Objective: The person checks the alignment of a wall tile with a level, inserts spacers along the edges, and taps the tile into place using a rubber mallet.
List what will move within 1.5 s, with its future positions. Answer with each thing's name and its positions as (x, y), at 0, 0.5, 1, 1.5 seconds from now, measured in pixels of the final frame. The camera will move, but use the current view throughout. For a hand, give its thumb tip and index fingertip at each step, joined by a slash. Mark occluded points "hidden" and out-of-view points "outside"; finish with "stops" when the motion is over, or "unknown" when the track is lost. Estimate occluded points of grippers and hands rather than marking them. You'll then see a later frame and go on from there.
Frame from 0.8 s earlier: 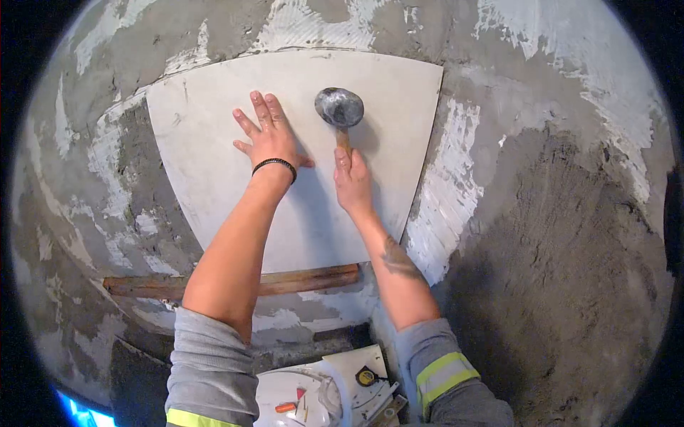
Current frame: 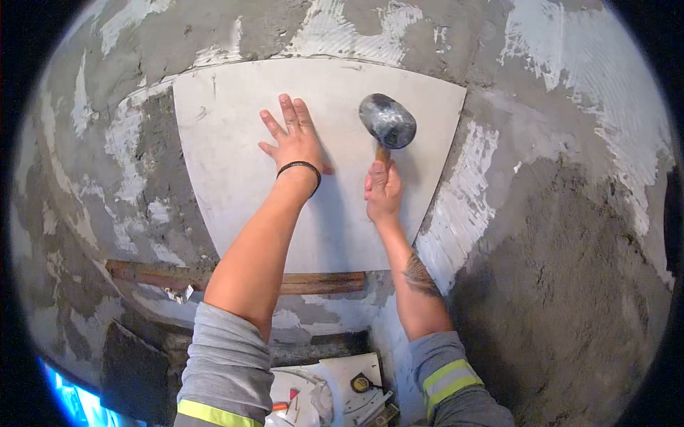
rubber mallet with wooden handle: (386, 129) (405, 136) (418, 132) (423, 135)
left hand: (327, 165)/(296, 96) (361, 149)/(349, 89) (366, 154)/(355, 89) (377, 135)/(391, 90)
right hand: (374, 157)/(369, 171) (397, 161)/(388, 177) (407, 155)/(399, 167) (415, 157)/(405, 172)

